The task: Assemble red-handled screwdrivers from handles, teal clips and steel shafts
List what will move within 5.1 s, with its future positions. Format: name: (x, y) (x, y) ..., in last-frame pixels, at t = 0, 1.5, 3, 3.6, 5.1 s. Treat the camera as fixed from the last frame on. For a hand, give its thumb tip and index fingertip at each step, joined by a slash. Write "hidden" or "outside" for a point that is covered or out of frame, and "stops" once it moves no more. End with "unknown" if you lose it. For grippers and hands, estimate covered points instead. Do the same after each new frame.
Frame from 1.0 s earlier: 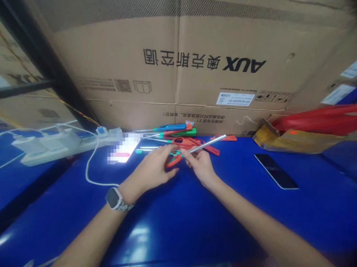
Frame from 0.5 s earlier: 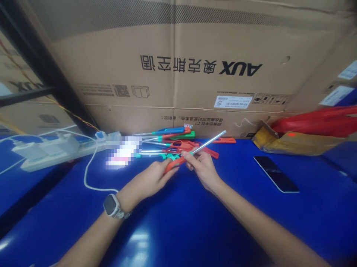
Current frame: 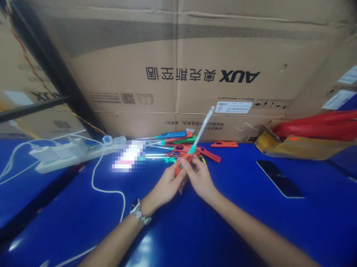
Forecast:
orange-handled tool with teal collar and steel shaft: (190, 154) (181, 147) (177, 150) stops
red handle half-shell: hidden (181, 154) (180, 152) (179, 176) (184, 177)
left hand: (188, 167)/(190, 169) (167, 144)/(169, 148) (167, 147)/(173, 147) (161, 179)/(170, 175) (182, 179)/(179, 165)
right hand: (181, 159)/(180, 164) (192, 149)/(187, 144) (188, 154)/(190, 155) (188, 180)/(189, 182) (198, 168)/(196, 165)

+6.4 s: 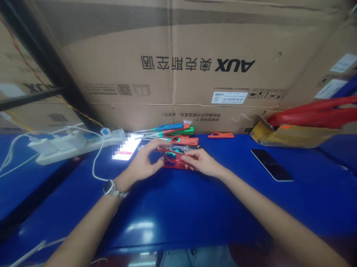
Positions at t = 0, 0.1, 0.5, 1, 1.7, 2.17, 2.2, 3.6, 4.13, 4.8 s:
red handle half-shell: (175, 157) (171, 159) (169, 159) (182, 142) (178, 144) (180, 146) (180, 146) (178, 149) stops
steel shaft with wired inner mechanism: (157, 147) (157, 147) (157, 147) (157, 147) (162, 147) (166, 146) (166, 146) (162, 150) (163, 154) (164, 162)
left hand: (167, 158)/(172, 146) (169, 162)/(171, 153) (157, 155)/(158, 153) (170, 165)/(172, 166) (159, 150)/(163, 148) (161, 148)/(165, 146) (161, 147)/(165, 146) (160, 153)/(161, 152) (164, 158)/(164, 159) (173, 167)/(174, 161)
right hand: (180, 156)/(186, 167) (175, 158)/(179, 164) (179, 172)/(180, 161) (185, 145)/(185, 140) (185, 141)/(185, 141) (187, 147)/(188, 147) (188, 146)/(188, 147) (187, 155)/(185, 153) (182, 166)/(185, 162) (179, 167)/(183, 169)

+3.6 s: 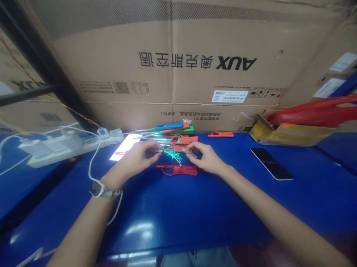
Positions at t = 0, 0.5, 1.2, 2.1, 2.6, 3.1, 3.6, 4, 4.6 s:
steel shaft with wired inner mechanism: (164, 151) (165, 154) (166, 163) (167, 161) (159, 161) (161, 164) (163, 163) (165, 165) (170, 160)
left hand: (161, 153)/(161, 152) (165, 158)/(165, 160) (174, 168)/(175, 161) (169, 165)/(169, 160) (169, 171)/(168, 163) (171, 174)/(168, 168) (175, 167)/(174, 164) (176, 168)/(178, 170) (178, 172)/(184, 170)
right hand: (188, 155)/(186, 153) (183, 167)/(187, 163) (180, 167)/(184, 170) (183, 164)/(182, 161) (181, 168)/(181, 169) (181, 168)/(179, 169) (183, 169)/(180, 168) (185, 170)/(178, 167) (189, 158)/(182, 155)

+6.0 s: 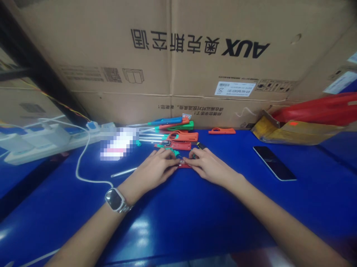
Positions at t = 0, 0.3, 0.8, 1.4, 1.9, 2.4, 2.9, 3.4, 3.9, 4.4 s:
red handle half-shell: (182, 165) (179, 165) (174, 166) (174, 166) (171, 167) stops
steel shaft with wired inner mechanism: (170, 165) (167, 164) (164, 163) stops
left hand: (177, 167)/(183, 164) (173, 165)/(177, 161) (165, 161)/(170, 164) (164, 161)/(170, 164) (163, 163)/(166, 166) (161, 164)/(165, 168) (161, 164)/(165, 168) (161, 163)/(164, 167) (159, 162)/(162, 167) (161, 163)/(165, 163)
right hand: (190, 164)/(184, 163) (186, 168)/(182, 162) (185, 168)/(180, 162) (182, 166)/(178, 160) (172, 161)/(171, 164) (173, 162)/(172, 165) stops

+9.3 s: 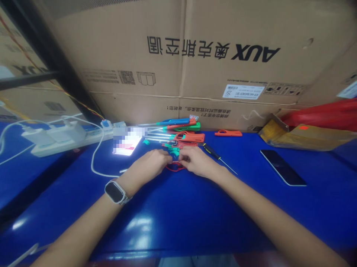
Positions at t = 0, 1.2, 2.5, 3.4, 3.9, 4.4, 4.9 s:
red handle half-shell: (178, 167) (179, 168) (183, 169) (185, 168) stops
left hand: (166, 162)/(169, 168) (172, 164)/(173, 168) (175, 166)/(180, 166) (183, 170)/(185, 165) (184, 168)/(185, 164) (182, 168)/(186, 165) (183, 168)/(183, 171)
right hand: (182, 162)/(181, 165) (183, 163)/(179, 162) (190, 169)/(186, 167) (193, 172)/(185, 164) stops

